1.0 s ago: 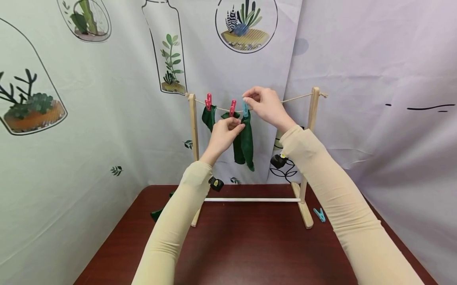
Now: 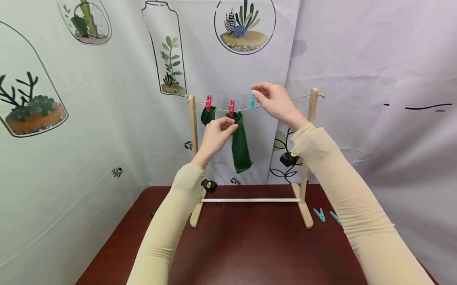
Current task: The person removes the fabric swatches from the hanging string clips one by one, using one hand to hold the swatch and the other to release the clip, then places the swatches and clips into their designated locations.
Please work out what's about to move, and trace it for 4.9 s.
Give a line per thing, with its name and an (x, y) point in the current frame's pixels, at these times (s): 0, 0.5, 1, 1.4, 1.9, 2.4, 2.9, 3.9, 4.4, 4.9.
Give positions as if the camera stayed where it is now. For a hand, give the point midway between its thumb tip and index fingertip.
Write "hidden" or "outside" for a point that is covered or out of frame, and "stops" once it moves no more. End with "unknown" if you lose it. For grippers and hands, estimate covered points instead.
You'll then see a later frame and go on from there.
light blue clothespin: (252, 101) (280, 97) (323, 103) (342, 117) (351, 147) (356, 175) (353, 193) (354, 216) stops
wide green fabric swatch: (241, 147) (209, 145) (168, 154) (139, 169) (141, 191) (145, 198) (151, 202) (157, 206) (153, 208) (155, 203)
left hand: (233, 124) (203, 120) (154, 132) (126, 149) (128, 175) (132, 185) (140, 193) (145, 205) (143, 209) (144, 204)
right hand: (250, 88) (280, 82) (326, 90) (347, 107) (355, 139) (359, 168) (355, 187) (353, 210) stops

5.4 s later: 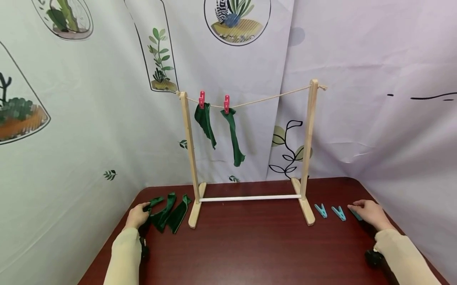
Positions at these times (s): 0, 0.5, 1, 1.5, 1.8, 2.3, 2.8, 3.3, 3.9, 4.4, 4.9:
wide green fabric swatch: (150, 210) (142, 216) stops
left hand: (141, 209) (139, 203) (152, 185) (170, 175) (181, 173) (191, 173) (201, 167) (210, 159) (214, 157) (215, 157) (217, 139)
right hand: (355, 206) (356, 197) (343, 183) (323, 174) (313, 174) (301, 173) (291, 164) (273, 140) (254, 101) (236, 89) (226, 92)

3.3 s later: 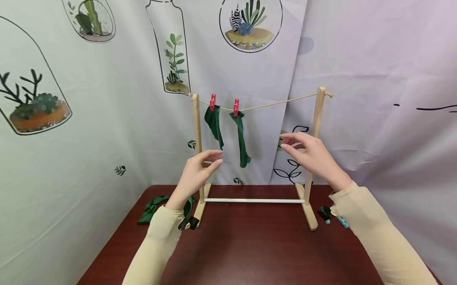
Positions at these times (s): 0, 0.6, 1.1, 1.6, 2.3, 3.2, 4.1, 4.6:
left hand: (219, 158) (223, 157) (223, 156) (226, 140) (228, 129) (230, 124) (228, 123) (227, 121)
right hand: (280, 142) (264, 104) (247, 93) (237, 95) (231, 101) stops

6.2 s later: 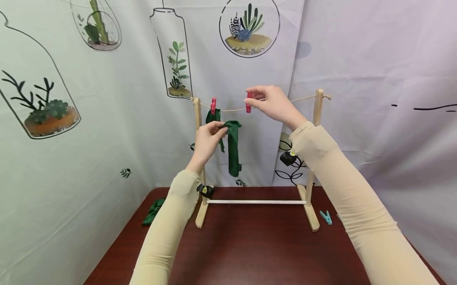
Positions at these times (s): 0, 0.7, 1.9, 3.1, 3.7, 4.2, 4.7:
red clothespin: (249, 103) (306, 100) (373, 162) (392, 243) (381, 248) (378, 249) (377, 254)
long green fabric swatch: (233, 147) (191, 148) (146, 193) (138, 243) (156, 240) (163, 239) (165, 240)
left hand: (223, 126) (176, 125) (126, 174) (120, 235) (147, 222) (166, 221) (166, 229)
right hand: (243, 95) (302, 93) (373, 157) (388, 239) (377, 243) (372, 243) (366, 248)

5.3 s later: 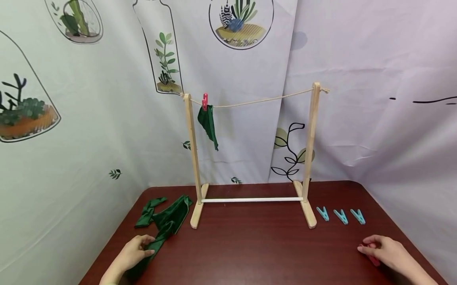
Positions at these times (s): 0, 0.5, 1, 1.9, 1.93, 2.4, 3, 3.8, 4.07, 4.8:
left hand: (150, 250) (159, 248) (159, 248) (163, 216) (164, 214) (177, 190) (183, 162) (187, 129) (190, 122) (197, 116)

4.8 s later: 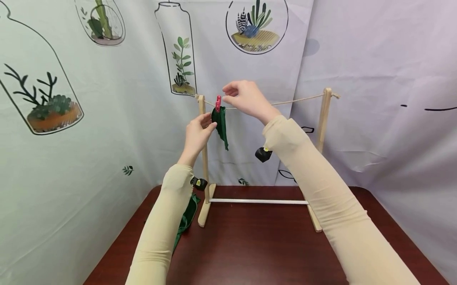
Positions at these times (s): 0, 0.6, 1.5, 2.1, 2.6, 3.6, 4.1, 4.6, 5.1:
red clothespin: (218, 104) (218, 103) (218, 104) (221, 107) (224, 106) (232, 104) (238, 103) (239, 97) (244, 94)
short green fabric swatch: (221, 126) (222, 128) (221, 129) (220, 130) (222, 130) (222, 129) (215, 132) (211, 140) (217, 150)
left hand: (210, 117) (212, 118) (211, 117) (208, 118) (209, 118) (208, 117) (205, 118) (206, 121) (211, 135)
right hand: (219, 93) (213, 97) (214, 98) (216, 99) (219, 98) (227, 95) (234, 95) (237, 89) (243, 85)

